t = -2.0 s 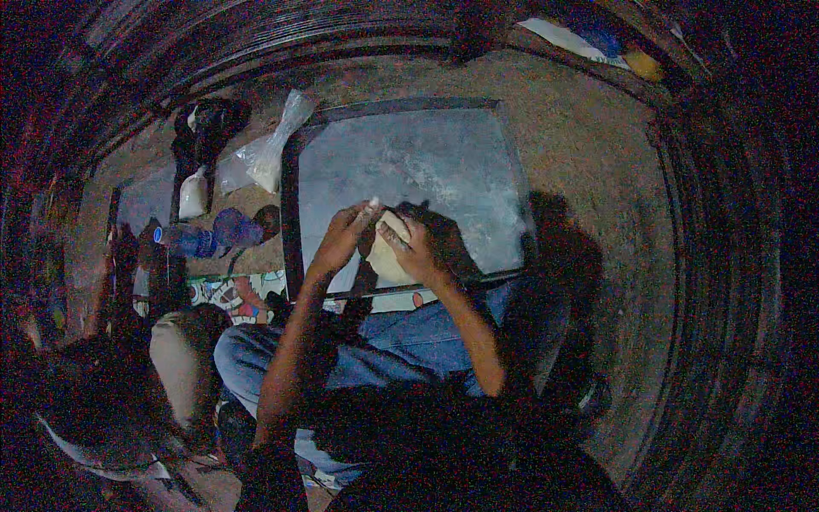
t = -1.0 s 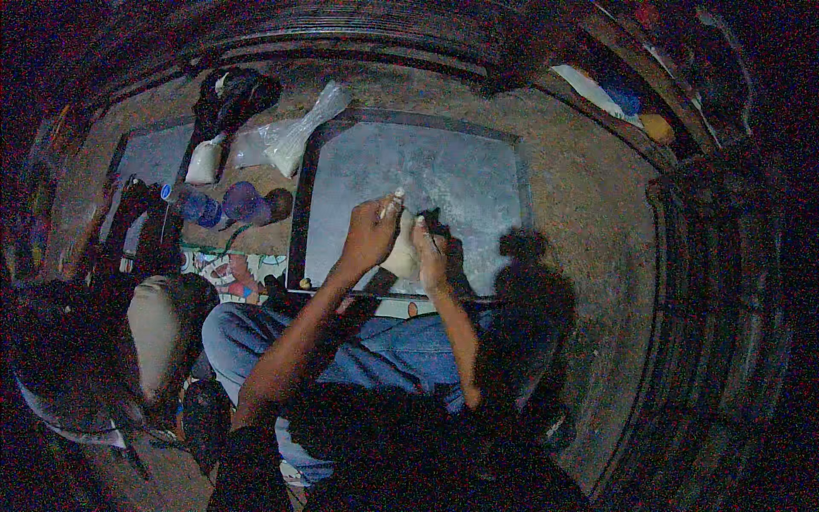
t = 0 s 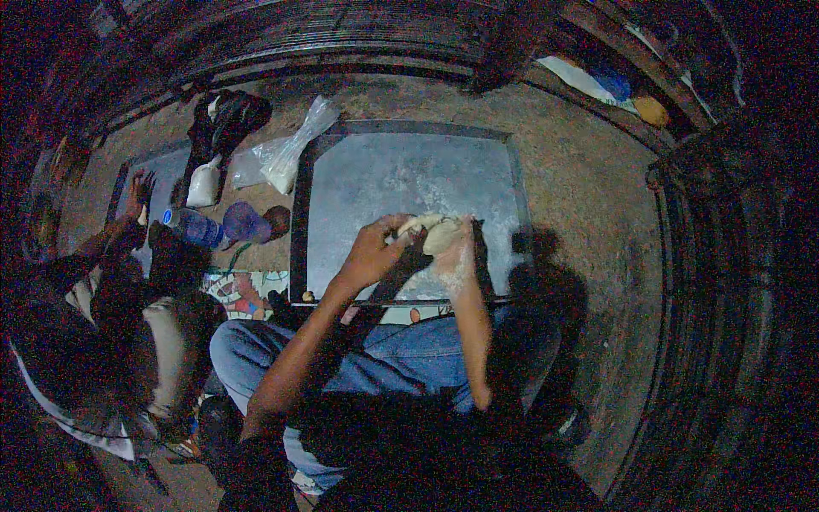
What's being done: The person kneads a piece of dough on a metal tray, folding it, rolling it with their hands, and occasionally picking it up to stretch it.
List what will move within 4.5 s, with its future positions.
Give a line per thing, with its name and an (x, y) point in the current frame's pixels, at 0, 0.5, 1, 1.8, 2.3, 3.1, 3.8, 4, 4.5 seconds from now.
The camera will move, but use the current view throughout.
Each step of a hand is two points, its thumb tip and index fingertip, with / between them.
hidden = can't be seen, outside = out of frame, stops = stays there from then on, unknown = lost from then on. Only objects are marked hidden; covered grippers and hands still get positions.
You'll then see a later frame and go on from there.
pale piece of dough: (435, 233) (437, 250) (398, 243) (398, 244) (399, 235) (399, 242) (397, 232) (399, 226) (457, 250)
left hand: (409, 234)/(410, 220) (410, 237)/(403, 216) (388, 248)/(390, 226) (389, 217)/(386, 226) (394, 225)/(397, 206) (389, 238)/(391, 217) (391, 243)/(385, 218) (393, 236)/(388, 212) (430, 272)/(441, 237)
right hand: (466, 217)/(447, 216) (462, 207)/(462, 238) (400, 263)/(400, 232) (391, 242)/(400, 241) (386, 258)/(398, 225) (387, 254)/(402, 229) (403, 238)/(419, 213) (414, 240)/(412, 211) (471, 219)/(453, 224)

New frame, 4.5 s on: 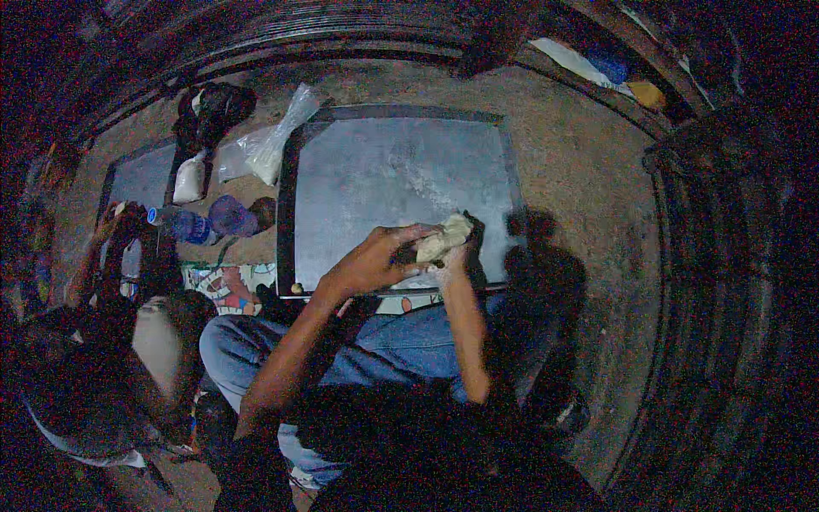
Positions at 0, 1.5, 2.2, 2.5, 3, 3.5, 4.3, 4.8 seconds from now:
pale piece of dough: (444, 239) (408, 244) (457, 230) (369, 234) (407, 245) (410, 259) (440, 262) (401, 252)
left hand: (417, 264)/(427, 228) (401, 247)/(391, 243) (388, 226)/(390, 217) (384, 225)/(387, 222) (391, 243)/(397, 228) (413, 266)/(410, 255) (416, 298)/(423, 249) (401, 259)/(394, 245)
right hand: (458, 207)/(440, 212) (437, 238)/(415, 221) (448, 232)/(459, 214) (369, 286)/(378, 254) (438, 236)/(438, 228) (424, 225)/(429, 232) (462, 236)/(438, 230) (434, 222)/(420, 235)

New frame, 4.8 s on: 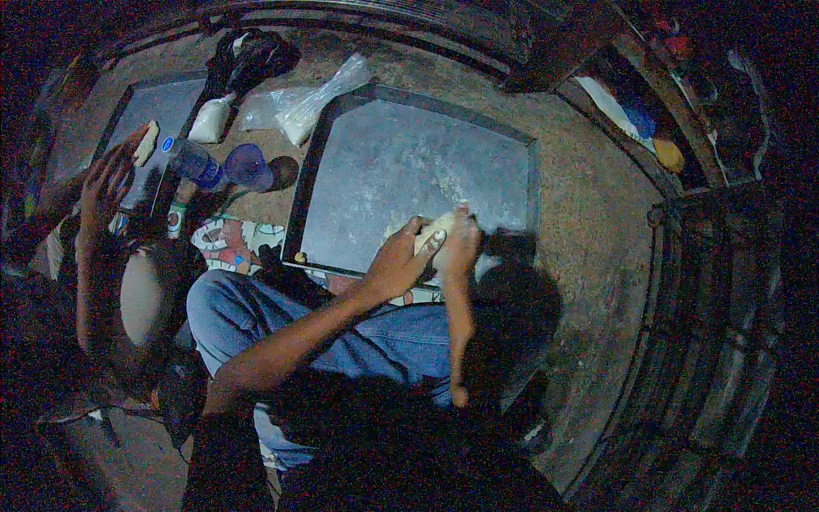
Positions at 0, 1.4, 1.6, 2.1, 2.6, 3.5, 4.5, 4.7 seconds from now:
pale piece of dough: (435, 234) (487, 218) (446, 194) (420, 200) (455, 224) (438, 242) (432, 226) (437, 224)
left hand: (442, 239)/(433, 225) (431, 187)/(413, 156) (449, 209)/(445, 186) (428, 188)/(419, 194) (471, 234)/(466, 223) (449, 251)/(439, 255) (444, 230)/(438, 213) (426, 247)/(424, 195)
right hand: (472, 213)/(452, 224) (507, 214)/(484, 199) (463, 212)/(462, 201) (465, 203)/(443, 196) (465, 217)/(458, 212) (461, 206)/(456, 218) (460, 205)/(455, 211) (467, 207)/(464, 225)

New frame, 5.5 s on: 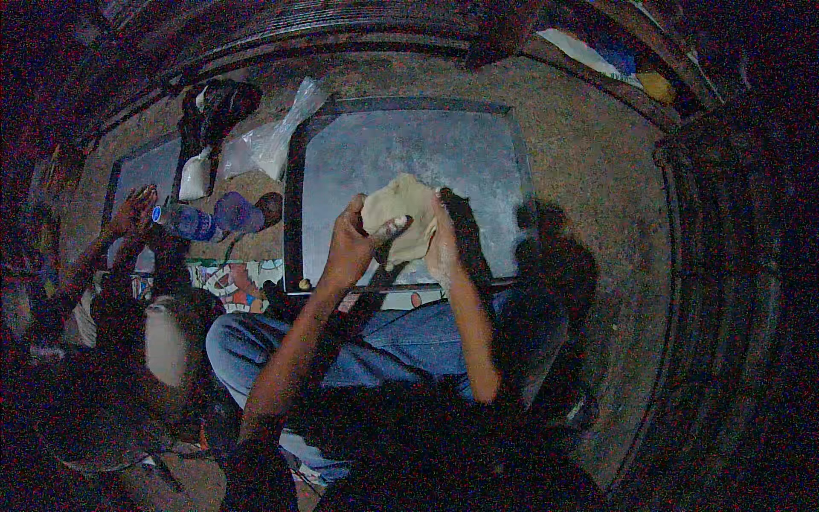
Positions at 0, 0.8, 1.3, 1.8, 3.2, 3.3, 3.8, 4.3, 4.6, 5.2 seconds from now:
pale piece of dough: (402, 220) (417, 242) (397, 211) (399, 230) (360, 209) (355, 196) (423, 211) (389, 229) (362, 235) (391, 215)
left hand: (401, 217)/(388, 209) (401, 219)/(405, 213) (381, 201)/(380, 197) (381, 215)/(377, 203) (359, 198)/(366, 193) (352, 188)/(357, 181) (435, 252)/(423, 188) (327, 213)/(388, 195) (323, 207)/(367, 201) (381, 211)/(370, 197)
right hand: (439, 197)/(422, 198) (425, 210)/(431, 229) (402, 237)/(411, 211) (399, 234)/(416, 219) (383, 254)/(391, 212) (394, 234)/(408, 198) (480, 192)/(438, 178) (369, 249)/(387, 192) (412, 225)/(419, 176) (408, 215)/(405, 198)

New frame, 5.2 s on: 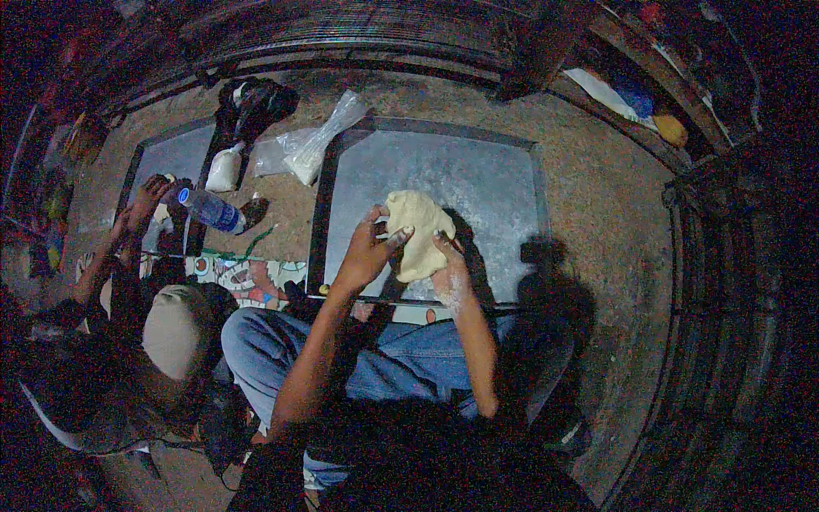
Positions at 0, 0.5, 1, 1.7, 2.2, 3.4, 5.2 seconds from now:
pale piece of dough: (418, 234) (435, 235) (401, 224) (435, 255) (434, 253) (442, 245) (465, 209)
left hand: (411, 231)/(399, 215) (415, 236)/(408, 208) (405, 226)/(410, 222) (441, 244)/(430, 225) (427, 245)/(419, 252) (417, 225)/(418, 228) (424, 258)/(409, 234)
right hand: (435, 236)/(431, 219) (456, 228)/(444, 216) (389, 262)/(399, 232) (453, 229)/(453, 240) (457, 225)/(461, 231) (428, 260)/(433, 258) (434, 202)/(453, 175)

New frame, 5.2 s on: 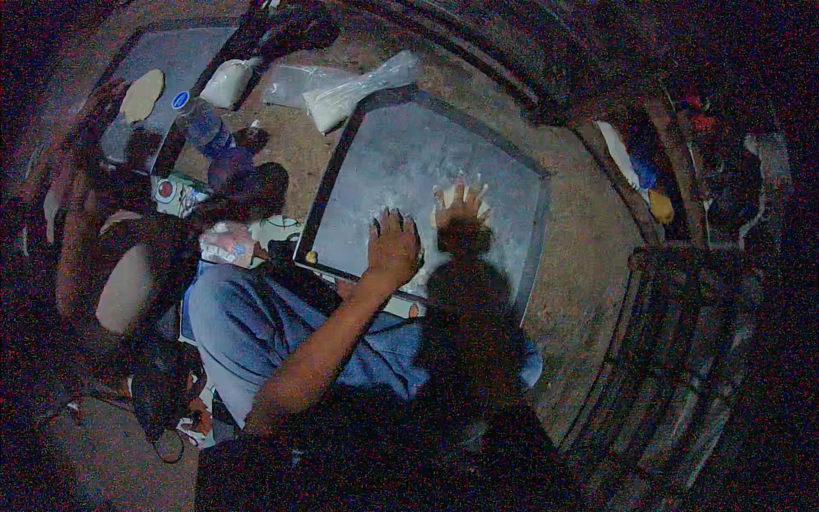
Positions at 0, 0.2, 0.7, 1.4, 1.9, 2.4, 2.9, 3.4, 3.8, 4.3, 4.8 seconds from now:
pale piece of dough: (461, 207) (460, 208) (458, 212) (440, 204) (456, 213) (466, 216) (486, 217) (428, 240) (427, 234) (471, 231) (420, 258)
left hand: (414, 245)/(404, 217) (421, 250)/(409, 217) (419, 245)/(410, 215) (415, 240)/(406, 216) (415, 250)/(408, 218) (416, 251)/(410, 217) (411, 249)/(405, 218) (388, 235)/(384, 219) (398, 249)/(394, 236) (343, 243)/(342, 233) (373, 255)/(371, 245)
right hand: (433, 190)/(459, 171) (433, 189)/(458, 170) (430, 205)/(447, 181) (452, 193)/(450, 185) (432, 217)/(449, 194) (428, 238)/(452, 210) (362, 330)/(378, 298) (395, 300)/(406, 269) (413, 264)/(414, 238) (487, 236)/(479, 224) (398, 274)/(407, 268)

